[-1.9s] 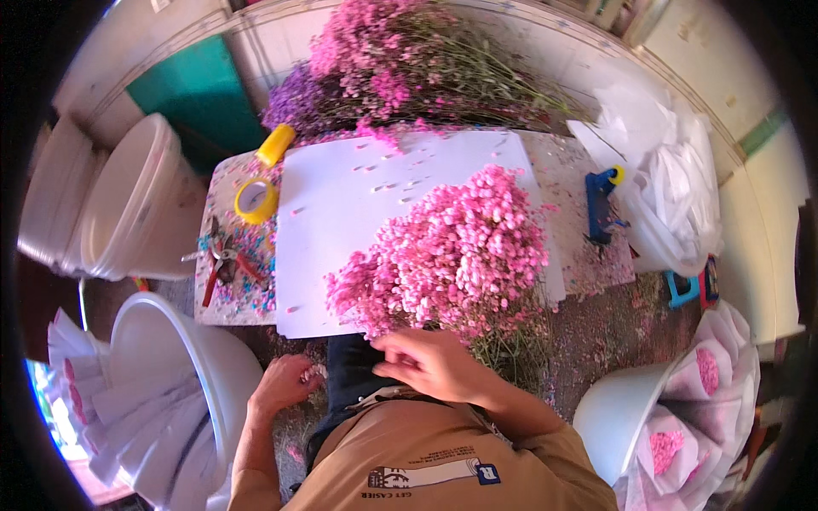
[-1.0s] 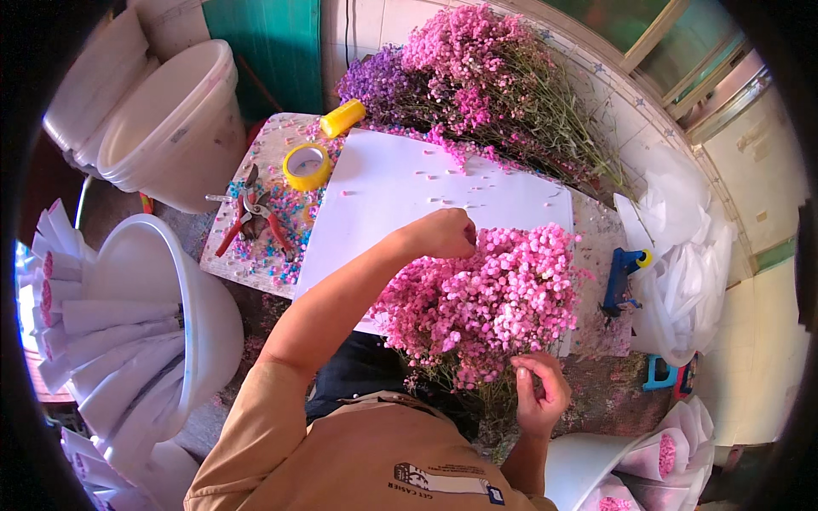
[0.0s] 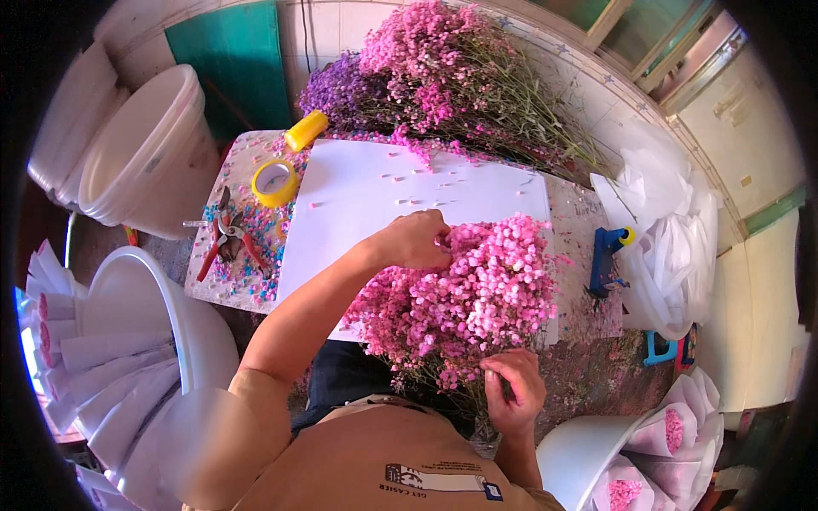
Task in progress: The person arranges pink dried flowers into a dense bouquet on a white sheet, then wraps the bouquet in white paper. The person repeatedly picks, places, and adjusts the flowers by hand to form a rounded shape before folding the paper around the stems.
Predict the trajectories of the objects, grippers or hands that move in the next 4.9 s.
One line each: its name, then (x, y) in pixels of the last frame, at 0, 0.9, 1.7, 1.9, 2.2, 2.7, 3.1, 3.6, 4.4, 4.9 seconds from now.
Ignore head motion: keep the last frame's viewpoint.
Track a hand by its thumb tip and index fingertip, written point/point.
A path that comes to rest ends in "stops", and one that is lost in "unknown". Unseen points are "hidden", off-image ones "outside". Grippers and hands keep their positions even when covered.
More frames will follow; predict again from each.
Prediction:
pink dried flower bouquet: (458, 300) (467, 325) (475, 307) (471, 310) (489, 319) (455, 307) (443, 330) (530, 285) (427, 252) (446, 251)
left hand: (449, 257)/(442, 244) (502, 288)/(502, 278) (482, 271)/(490, 248) (489, 266)/(486, 251) (507, 294)/(507, 288) (350, 370)/(348, 367) (408, 378)/(418, 337) (450, 362)/(461, 338) (368, 320)/(379, 302) (514, 320)/(529, 315)
right hand: (489, 369)/(489, 366) (521, 295)/(526, 281) (525, 274)/(535, 261) (525, 275)/(534, 265) (522, 278)/(533, 268) (543, 302)/(548, 273) (467, 368)/(483, 304) (577, 351)/(596, 298) (556, 289)/(562, 281) (568, 308)/(561, 306)

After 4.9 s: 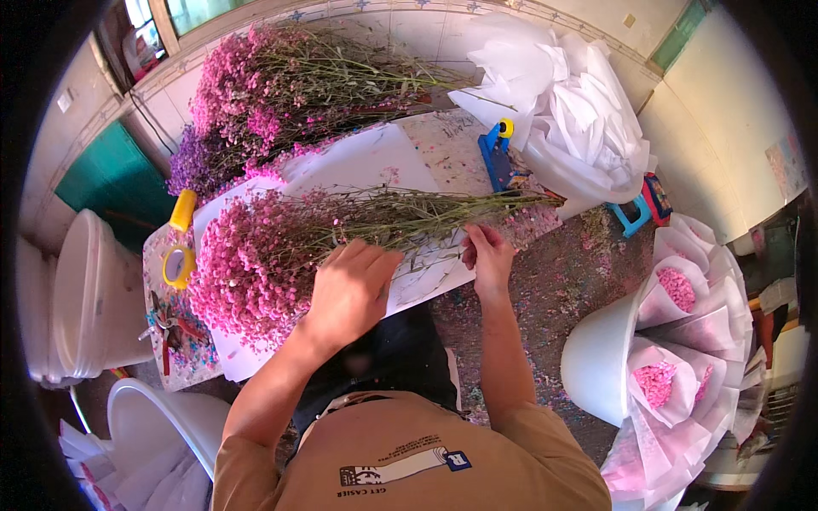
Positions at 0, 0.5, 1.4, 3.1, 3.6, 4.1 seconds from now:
pink dried flower bouquet: (326, 243) (323, 242) (340, 232) (321, 243) (315, 244) (331, 255)
pink flower sprig: hidden hidden hidden (317, 238) (206, 180) (82, 107)
left hand: (383, 272)/(393, 259) (401, 231)/(404, 226) (433, 225)/(426, 226) (502, 230)/(498, 226) unknown
right hand: (469, 227)/(464, 230) (475, 220)/(466, 214) (485, 221)/(496, 213) (512, 212)/(531, 194) (514, 206)/(529, 198) (517, 211)/(532, 202)

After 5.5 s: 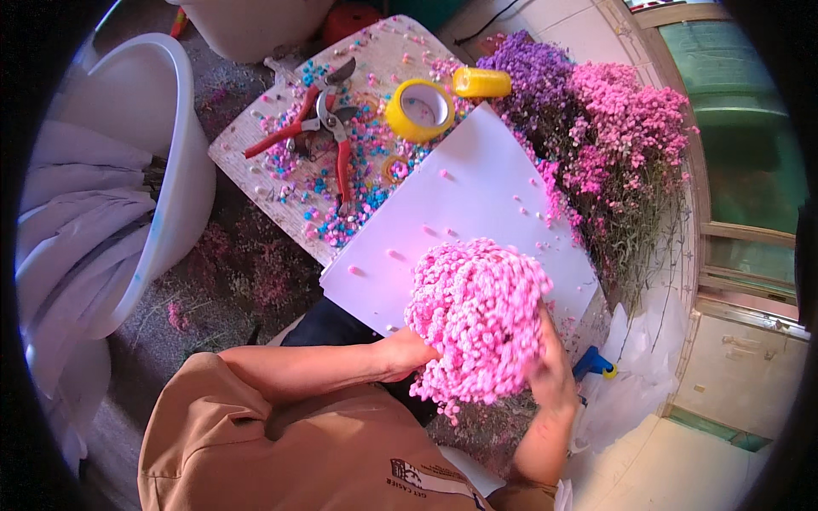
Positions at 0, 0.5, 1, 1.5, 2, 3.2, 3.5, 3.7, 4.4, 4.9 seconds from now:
pink dried flower bouquet: (479, 322) (463, 313) (458, 326) (456, 326) (466, 324) (452, 315) stops
left hand: (464, 353)/(472, 322) (411, 343)/(422, 327) (464, 264)/(462, 258) (443, 231)/(431, 257) (455, 296)/(444, 288) (372, 372)/(380, 373) (386, 303)/(383, 293) (389, 313)/(387, 309) (410, 305)/(407, 305) (384, 356)/(395, 350)
right hand: (512, 361)/(528, 287) (463, 342)/(506, 270) (443, 365)/(504, 310) (436, 364)/(500, 314) (433, 357)/(498, 306) (434, 349)/(497, 297) (436, 351)/(501, 296) (440, 351)/(502, 294) (446, 349)/(503, 291) (457, 343)/(504, 283)

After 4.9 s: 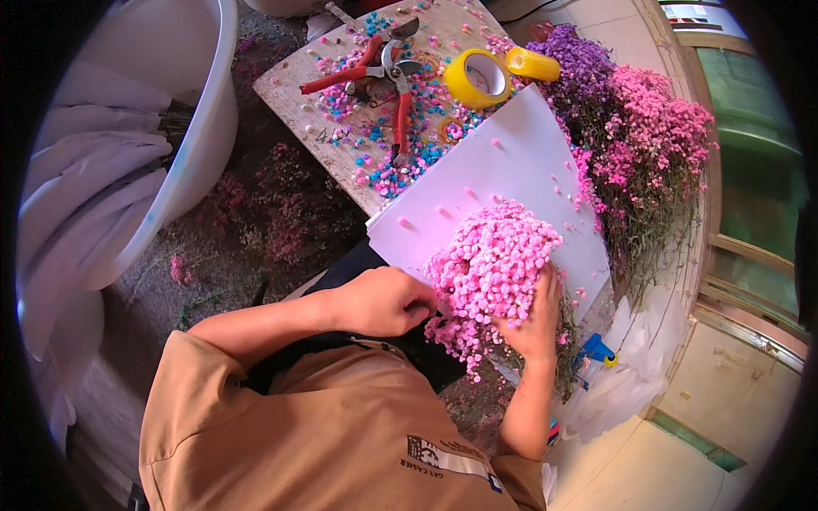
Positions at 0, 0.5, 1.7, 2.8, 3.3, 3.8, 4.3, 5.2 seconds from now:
pink dried flower bouquet: (492, 281) (511, 279) (543, 436) (500, 271) (493, 268) (475, 277) stops
white wrapping paper sheet: (501, 185) (501, 185) (554, 299) (552, 257) (508, 206) (498, 222) stops
left hand: (421, 317)/(430, 311) (460, 291)/(464, 279) (566, 275)/(563, 275) (448, 356)/(457, 347) (419, 341)/(420, 334) (451, 334)/(436, 322) (432, 319)/(416, 311) (444, 233)/(444, 233)
right hand: (488, 310)/(541, 254) (514, 284)/(528, 231) (574, 462)/(578, 454) (476, 288)/(546, 231) (543, 290)/(567, 244) (522, 238)/(518, 220) (465, 309)/(510, 218) (471, 302)/(508, 213)

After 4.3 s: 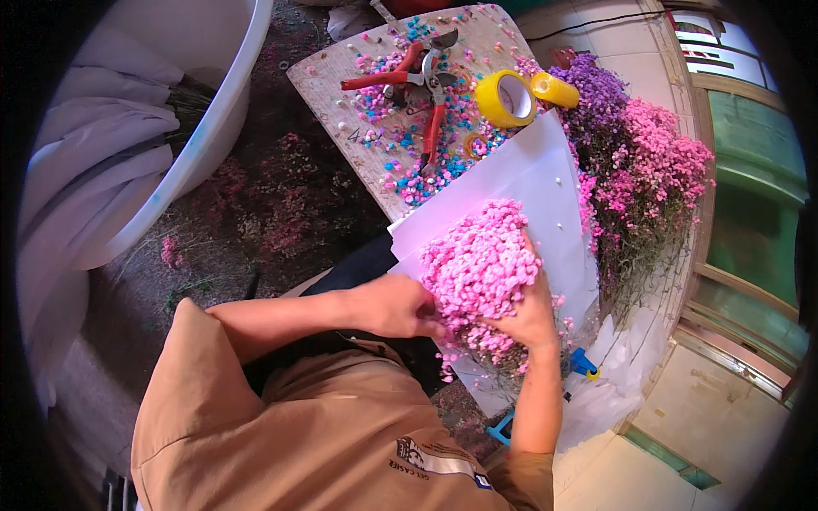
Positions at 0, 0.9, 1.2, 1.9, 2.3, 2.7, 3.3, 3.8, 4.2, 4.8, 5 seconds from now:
pink dried flower bouquet: (481, 281) (483, 285) (485, 288) (480, 276) (506, 313) (513, 341) (499, 346) (502, 343) (534, 296) (540, 285) (537, 286)
white wrapping paper sheet: (530, 236) (530, 236) (530, 236) (530, 236) (597, 317) (566, 337) (559, 350) (567, 357) (527, 335) (569, 320) (583, 310)
left hand: (443, 324)/(425, 315) (466, 244)/(464, 243) (481, 252)/(475, 244) (414, 334)/(426, 327) (464, 314)/(490, 305) (471, 310)/(488, 292) (450, 305)/(474, 294) (463, 303)/(481, 287) (506, 257)/(500, 234) (462, 284)/(539, 267) (483, 261)/(550, 246)
right hand: (474, 316)/(524, 234) (479, 309)/(522, 229) (478, 308)/(521, 228) (484, 294)/(513, 224) (483, 288)/(492, 230) (511, 297)/(539, 226) (490, 420)/(472, 406) (496, 428)/(493, 427) (522, 403)/(601, 385) (504, 301)/(541, 245) (516, 306)/(555, 247)

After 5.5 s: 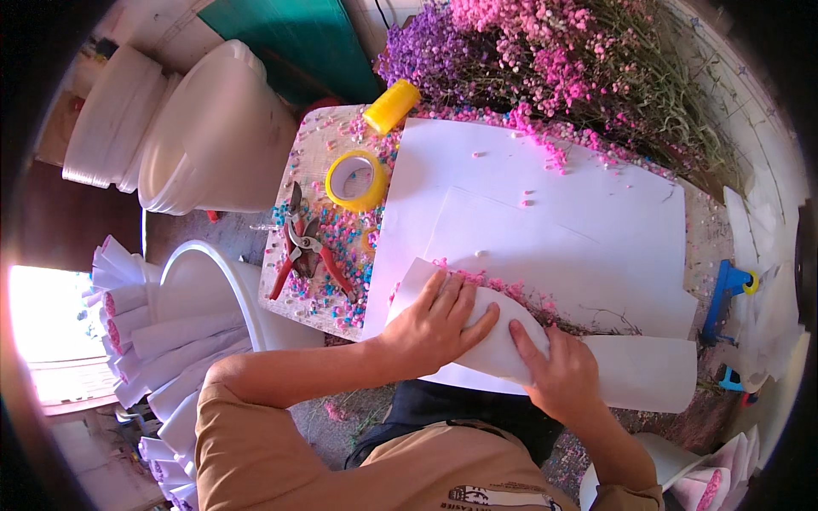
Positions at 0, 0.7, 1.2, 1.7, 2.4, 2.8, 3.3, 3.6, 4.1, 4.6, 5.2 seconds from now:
white wrapping paper sheet: (537, 342) (554, 291) (549, 315) (569, 302) (574, 301) (553, 323) (547, 333) (551, 341) (560, 320) (555, 325) (561, 314)
left hand: (457, 336)/(496, 299) (471, 294)/(512, 233) (459, 319)/(496, 267) (449, 294)/(477, 247) (480, 302)/(510, 261) (509, 362)/(533, 289) (520, 371)/(531, 323) (517, 373)/(528, 322) (517, 368)/(525, 315) (517, 371)/(526, 318) (522, 372)/(527, 316)
right hand: (529, 363)/(514, 318) (561, 314)/(538, 262) (543, 347)/(536, 285) (538, 327)/(532, 266) (563, 309)/(559, 276) (545, 374)/(546, 345) (545, 370)/(546, 287) (524, 424)/(547, 379) (635, 369)/(651, 343) (639, 364)/(652, 341) (647, 365)/(663, 343)

